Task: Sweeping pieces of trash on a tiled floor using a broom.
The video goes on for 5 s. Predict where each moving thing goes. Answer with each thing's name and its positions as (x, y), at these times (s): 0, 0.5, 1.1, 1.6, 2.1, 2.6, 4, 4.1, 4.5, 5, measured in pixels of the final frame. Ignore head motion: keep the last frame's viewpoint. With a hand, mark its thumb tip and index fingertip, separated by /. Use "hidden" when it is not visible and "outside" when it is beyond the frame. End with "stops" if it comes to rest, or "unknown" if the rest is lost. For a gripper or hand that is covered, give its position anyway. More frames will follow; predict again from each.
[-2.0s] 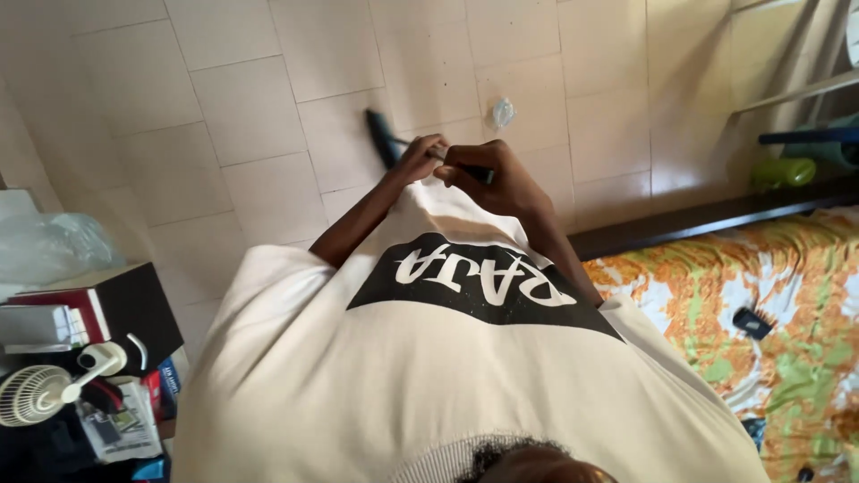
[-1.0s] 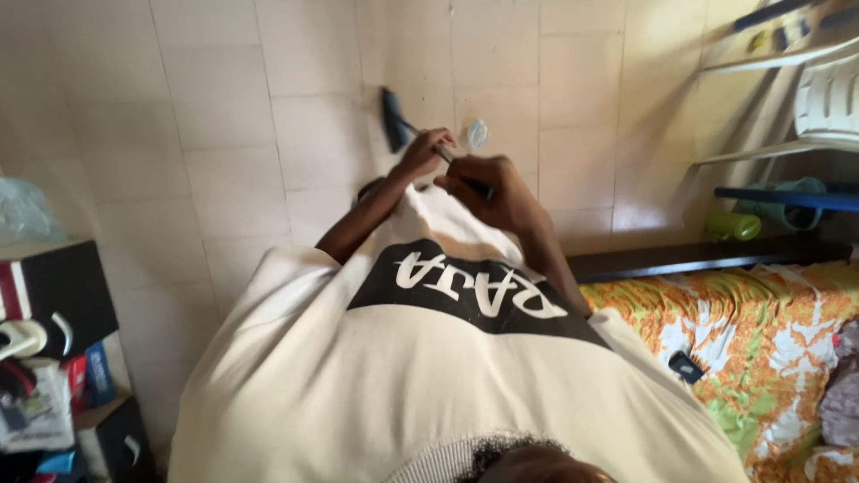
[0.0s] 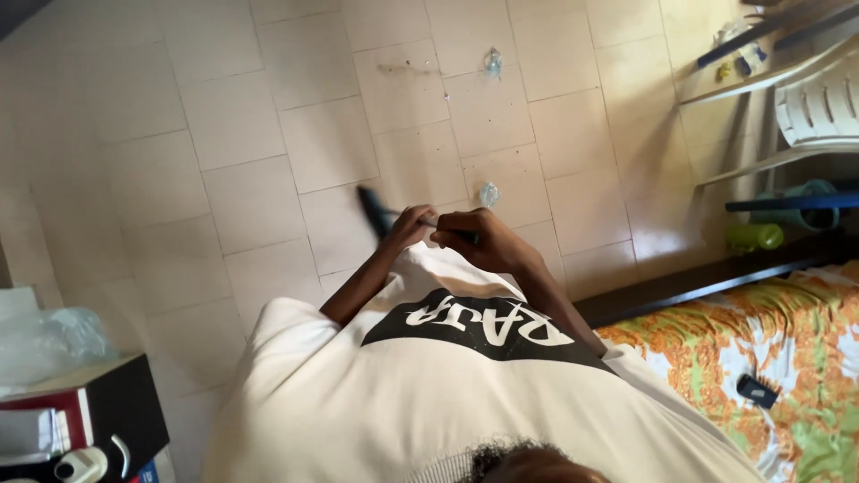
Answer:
blue broom with metal handle: (427, 223) (435, 196) (407, 196) (416, 199) (445, 169) (432, 179) (366, 148) (373, 142) (339, 151) (340, 154)
left hand: (432, 221)/(436, 218) (445, 196)/(446, 193) (427, 200)/(430, 199) (417, 199)/(408, 200) (450, 168)/(459, 181) (413, 193)/(416, 190) (398, 152)/(405, 148) (405, 145)/(412, 140) (358, 163)/(359, 161) (373, 156)/(380, 150)
right hand: (435, 241)/(436, 238) (462, 220)/(468, 227) (375, 219)/(379, 213) (441, 182)/(444, 199) (428, 191)/(422, 184) (469, 152)/(475, 171) (317, 161)/(317, 158) (299, 163)/(308, 161) (318, 119)/(332, 139) (281, 164)/(283, 159)

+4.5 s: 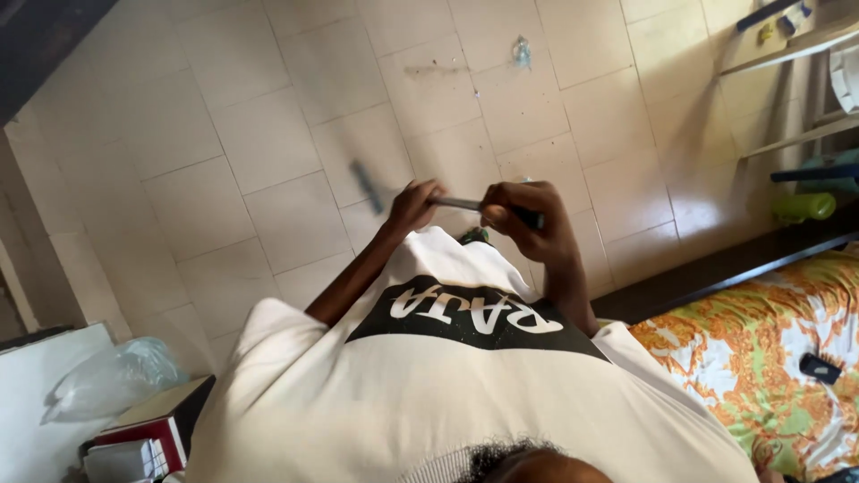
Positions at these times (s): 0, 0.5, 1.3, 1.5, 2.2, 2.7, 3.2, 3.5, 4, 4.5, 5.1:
blue broom with metal handle: (448, 203) (434, 197) (430, 191) (450, 175) (462, 155) (503, 119) (413, 146) (424, 126) (395, 125) (402, 115) (394, 110)
left hand: (441, 197)/(440, 194) (447, 183)/(452, 176) (429, 194)/(431, 187) (456, 172)/(462, 170) (444, 166)/(442, 162) (500, 119)/(506, 122) (414, 156)/(413, 153) (440, 125)/(446, 137) (400, 139)/(399, 139) (425, 128)/(427, 126) (399, 137)/(399, 132)
right hand: (486, 210)/(490, 221) (417, 235)/(416, 229) (452, 193)/(458, 200) (457, 208)/(455, 204) (507, 124)/(509, 140) (509, 162)/(507, 155) (434, 117)/(439, 129) (402, 141)/(404, 137) (400, 97)/(409, 111) (355, 126)/(354, 121) (412, 51)/(419, 71)

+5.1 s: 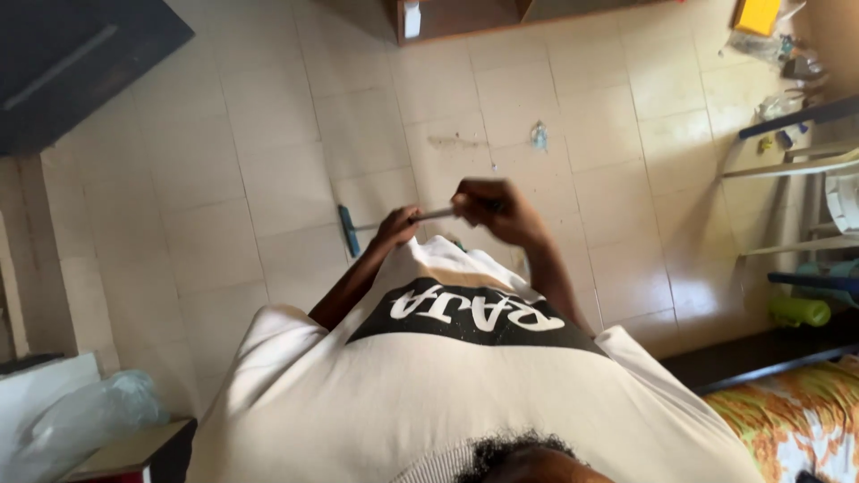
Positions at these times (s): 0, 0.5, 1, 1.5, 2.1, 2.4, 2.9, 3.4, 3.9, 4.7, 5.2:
blue broom with metal handle: (424, 216) (476, 196) (439, 203) (474, 177) (414, 176) (421, 173) (377, 186) (407, 158) (396, 158) (429, 130) (456, 103)
left hand: (422, 225)/(422, 220) (489, 196)/(487, 192) (435, 205)/(431, 207) (486, 185)/(486, 178) (434, 187)/(431, 187) (438, 180)/(444, 170) (386, 190)/(386, 189) (435, 171)/(435, 167) (408, 164)/(408, 169) (419, 150)/(421, 149) (471, 128)/(471, 128)
right hand: (456, 200)/(460, 213) (492, 200)/(487, 195) (470, 182)/(476, 197) (491, 190)/(489, 182) (411, 157)/(417, 162) (396, 178)/(392, 169) (375, 158)/(380, 173) (370, 176)/(375, 169) (393, 139)/(394, 140) (462, 80)/(468, 105) (438, 89)/(442, 84)

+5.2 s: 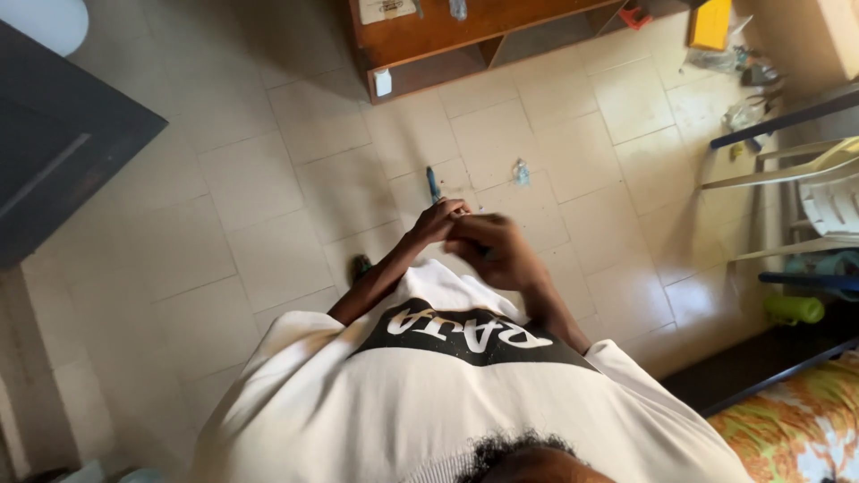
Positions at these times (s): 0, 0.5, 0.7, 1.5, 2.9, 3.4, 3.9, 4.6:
blue broom with metal handle: (454, 216) (360, 235) (364, 223) (330, 212) (421, 146) (365, 150) (366, 98) (355, 106)
left hand: (466, 215)/(466, 214) (369, 236)/(368, 234) (397, 221)/(394, 220) (354, 216)/(353, 215) (429, 165)/(432, 164) (378, 165)/(377, 166) (389, 130)/(392, 130) (379, 137)/(385, 138)
right hand: (445, 253)/(448, 243) (360, 221)/(371, 232) (343, 226)/(340, 220) (308, 192)/(322, 206) (423, 116)/(426, 134) (361, 121)/(370, 137) (341, 35)/(350, 56) (308, 59)/(315, 64)

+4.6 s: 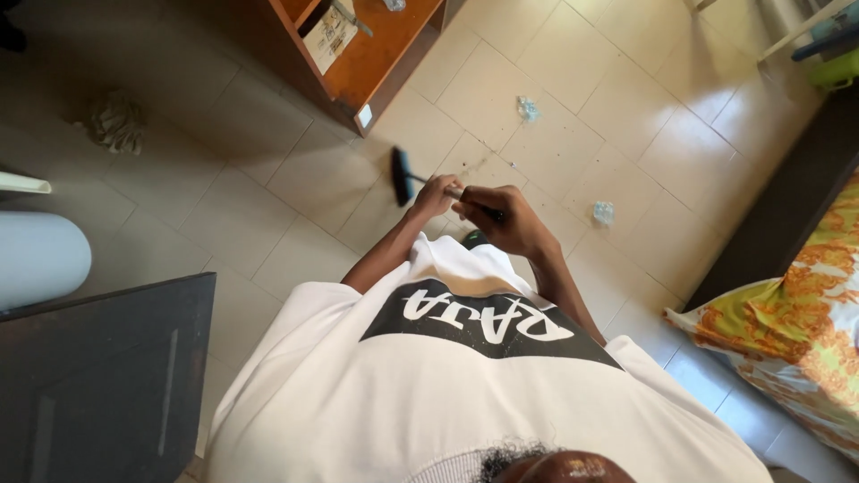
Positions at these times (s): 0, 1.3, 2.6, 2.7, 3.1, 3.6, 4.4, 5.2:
blue broom with metal handle: (454, 192) (523, 121) (453, 94) (464, 89) (496, 49) (466, 87) (418, 97) (421, 94)
left hand: (453, 190)/(460, 187) (499, 145)/(506, 141) (440, 129)/(451, 131) (457, 123)/(464, 124) (504, 95)/(512, 91) (465, 126)/(473, 122) (422, 131)/(429, 134) (428, 152)/(424, 152)
right hand: (458, 208)/(460, 205) (655, 51)/(637, 84) (509, 17)/(496, 47) (498, 15)/(488, 47) outside/(523, 4) (495, 19)/(486, 33) (430, 31)/(418, 53) outside/(432, 0)

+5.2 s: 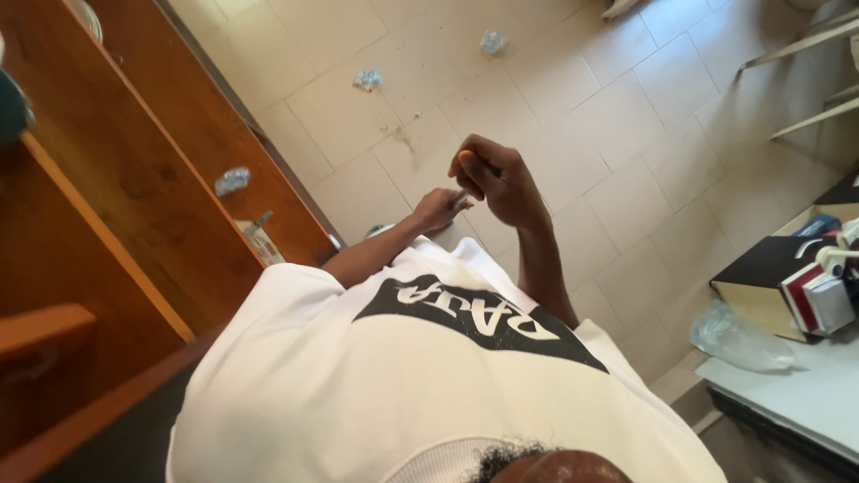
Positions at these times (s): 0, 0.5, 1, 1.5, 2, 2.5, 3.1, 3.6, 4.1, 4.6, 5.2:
blue broom with metal handle: (459, 200) (441, 170) (436, 186) (465, 166) (461, 164) (533, 160) (492, 133) (489, 129) (464, 90) (454, 107) (485, 100)
left hand: (471, 205)/(464, 208) (448, 160)/(444, 166) (436, 197)/(443, 194) (471, 168)/(468, 170) (452, 173)/(458, 172) (510, 168)/(518, 164) (481, 142)/(481, 143) (493, 161)/(494, 161) (459, 114)/(468, 114) (455, 141)/(469, 140) (474, 132)/(484, 131)
right hand: (461, 153)/(461, 175) (513, 178)/(493, 191) (450, 166)/(439, 158) (551, 163)/(551, 145) (500, 154)/(489, 144) (617, 124)/(607, 113) (563, 123)/(551, 123) (514, 36)/(498, 29) (546, 58)/(532, 52) (464, 37)/(451, 35) (554, 27)/(538, 25)

